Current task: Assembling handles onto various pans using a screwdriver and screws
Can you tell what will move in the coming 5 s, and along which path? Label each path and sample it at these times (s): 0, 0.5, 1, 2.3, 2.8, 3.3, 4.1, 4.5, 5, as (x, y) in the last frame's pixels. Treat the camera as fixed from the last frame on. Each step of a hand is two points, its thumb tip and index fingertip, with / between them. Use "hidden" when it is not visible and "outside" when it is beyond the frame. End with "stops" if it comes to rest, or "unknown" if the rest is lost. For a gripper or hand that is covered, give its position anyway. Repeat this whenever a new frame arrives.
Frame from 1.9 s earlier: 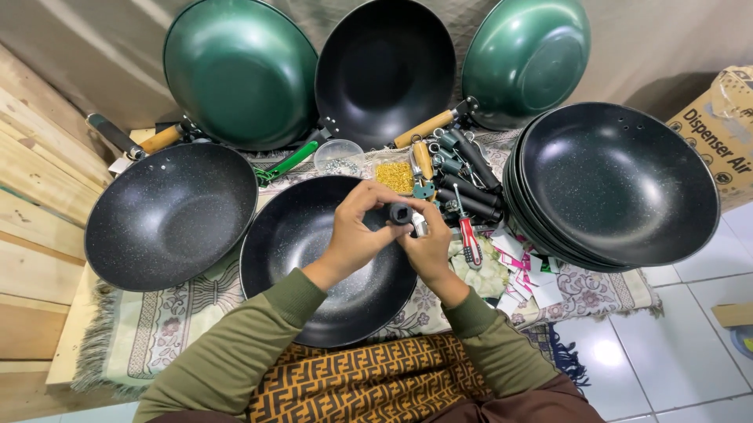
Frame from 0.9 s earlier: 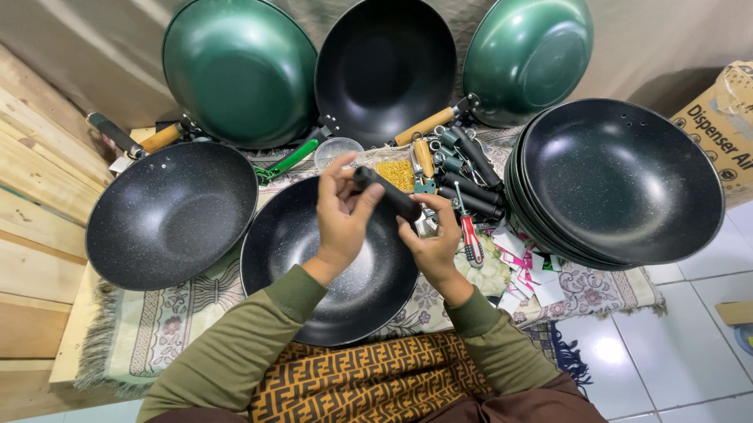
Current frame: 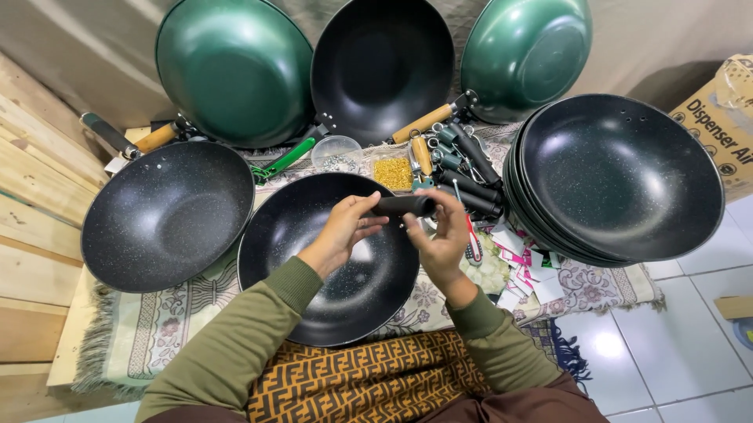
black speckled wok: (328, 258) (328, 258) (326, 258) (330, 302) (339, 315) stops
black pan handle with metal bracket: (404, 206) (425, 202) (461, 197) (437, 183) (414, 174) (406, 172) (399, 173) (395, 177) (395, 179)
left hand: (375, 193)/(377, 201) (399, 205)/(401, 199) (408, 226)/(402, 209) (397, 244)/(378, 211) (393, 203)/(378, 199) (389, 202)/(377, 198) (389, 204)/(372, 186) (394, 204)/(373, 185) (396, 206)/(378, 199)
right hand: (399, 212)/(425, 189) (453, 184)/(448, 194) (471, 187)/(483, 179) (439, 176)/(479, 164) (419, 165)/(449, 151) (410, 164)/(438, 144) (405, 166)/(421, 140) (391, 176)/(415, 146) (387, 192)/(394, 181)

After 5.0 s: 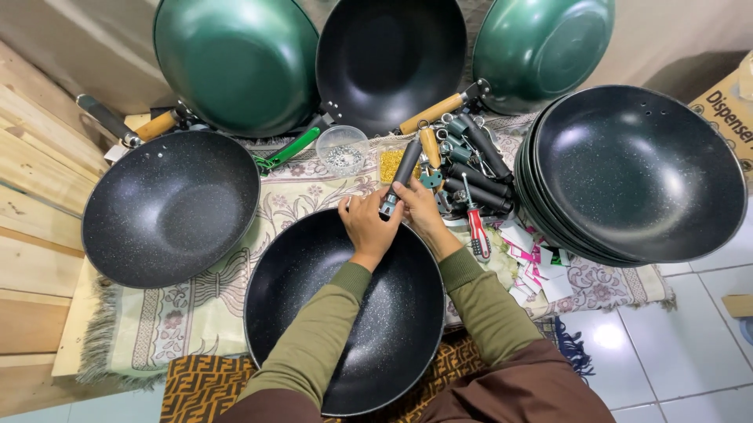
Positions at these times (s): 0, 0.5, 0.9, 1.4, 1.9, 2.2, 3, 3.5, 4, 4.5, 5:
green end cap with long eye bolt: hidden hidden hidden hidden hidden hidden hidden hidden (487, 121) (467, 148) (445, 171)
left hand: (405, 200)/(387, 192) (406, 201)/(388, 189) (398, 203)/(389, 185) (395, 205)/(394, 177) (396, 205)/(396, 176) (395, 206)/(396, 175) (455, 136)/(435, 133) (452, 120)/(445, 123) (463, 120)/(462, 109) (457, 172)/(451, 158) (437, 177)/(444, 189)
right hand: (395, 184)/(402, 173) (397, 184)/(395, 190) (396, 190)/(394, 196) (392, 194)/(389, 197) (392, 195)/(390, 197) (390, 199)/(390, 203) (459, 159)/(464, 142) (459, 155)/(461, 136) (479, 128)/(487, 106) (467, 140)/(472, 122) (450, 169)/(456, 134)

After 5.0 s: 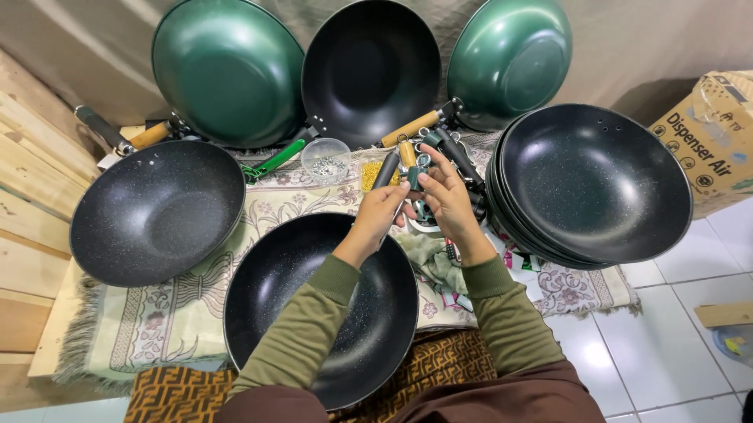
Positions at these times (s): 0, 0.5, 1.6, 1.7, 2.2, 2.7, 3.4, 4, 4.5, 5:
black speckled wok: (321, 311) (321, 311) (321, 311) (321, 311) (321, 311) (321, 311) (321, 311) (324, 314) (275, 343) (275, 347)
black pan handle with metal bracket: (385, 175) (385, 175) (385, 175) (385, 175) (385, 175) (385, 175) (382, 175) (382, 177) (375, 225) (371, 222)
green end cap with long eye bolt: (415, 177) (406, 185) (404, 209) (406, 210) (408, 214) (403, 218) (402, 204) (442, 189) (464, 174) (444, 165)
left hand: (408, 183)/(416, 195) (400, 190)/(403, 199) (403, 219)/(400, 222) (406, 220)/(402, 223) (407, 225)/(403, 228) (406, 231)/(399, 228) (391, 223)/(388, 202) (390, 211)/(367, 185) (374, 248)/(356, 242) (369, 240)/(351, 248)
right hand: (418, 174)/(424, 144) (412, 181)/(416, 152) (410, 207)/(415, 182) (412, 208)/(417, 184) (410, 213)/(412, 187) (399, 217)/(409, 188) (388, 213)/(414, 180) (433, 185)/(464, 168) (454, 167)/(490, 157) (432, 161)/(466, 147)

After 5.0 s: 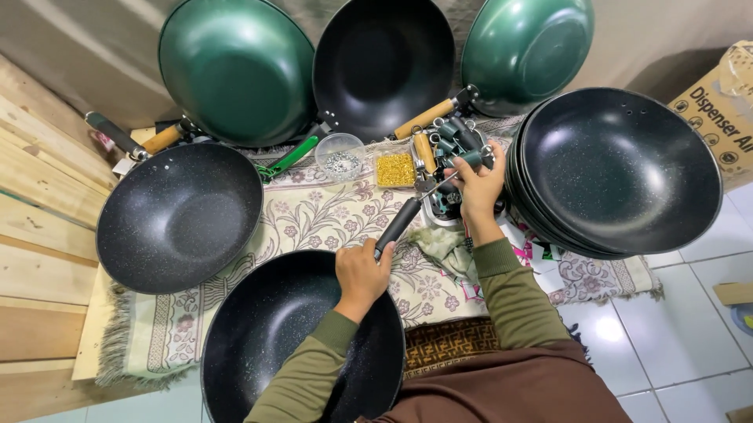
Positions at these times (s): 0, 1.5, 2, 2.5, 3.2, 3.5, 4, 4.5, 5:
green end cap with long eye bolt: (469, 161) (415, 189) stops
left hand: (396, 243)/(377, 251) (388, 241)/(371, 251) stops
right hand: (457, 158)/(492, 142) (412, 189)/(423, 167) (428, 168)/(425, 168) (408, 174)/(412, 165) (426, 168)/(410, 167) (421, 166)/(411, 174) (412, 169)/(409, 164) (413, 169)/(410, 167) (421, 165)/(409, 169)

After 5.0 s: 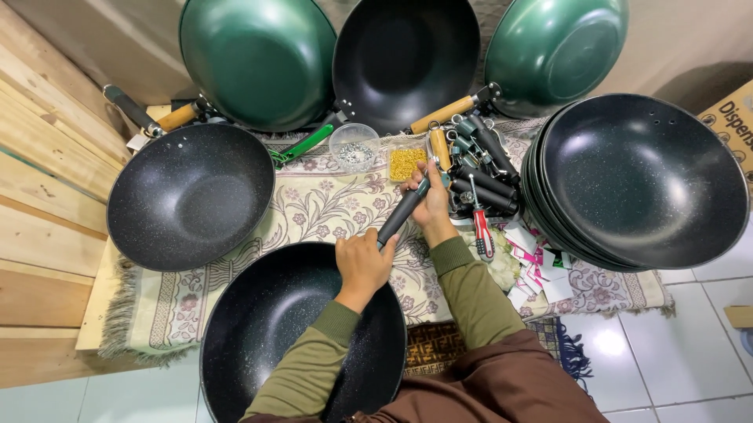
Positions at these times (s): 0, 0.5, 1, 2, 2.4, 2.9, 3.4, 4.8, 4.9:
right hand: (436, 160)/(423, 164) (433, 161)/(420, 164) (432, 158)/(419, 167) (418, 163)/(430, 169) (422, 164)/(426, 165) (427, 166)/(423, 158) (441, 165)/(418, 159) (433, 164)/(420, 166) (432, 164)/(420, 166)

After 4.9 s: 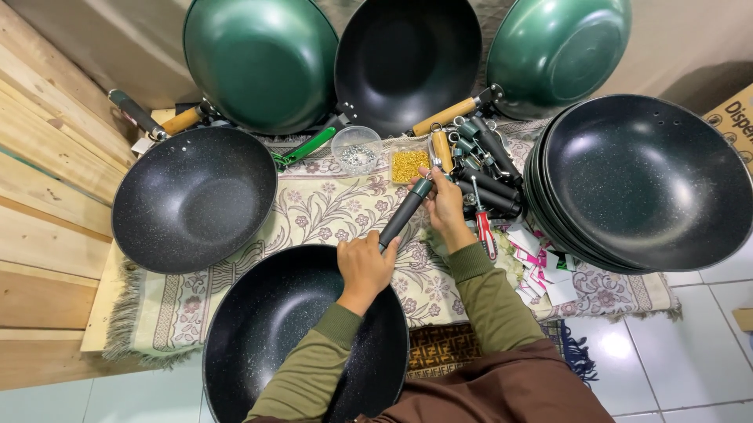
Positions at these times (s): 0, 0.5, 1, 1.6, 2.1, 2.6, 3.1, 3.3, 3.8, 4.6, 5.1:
right hand: (436, 167)/(423, 169) (437, 171)/(425, 174) (424, 169)/(412, 162) (437, 171)/(421, 154) (450, 166)/(422, 157) (445, 164)/(419, 159) (442, 164)/(419, 164) (442, 164)/(420, 166) (437, 163)/(425, 176) (421, 160)/(427, 176) (423, 164)/(416, 157)

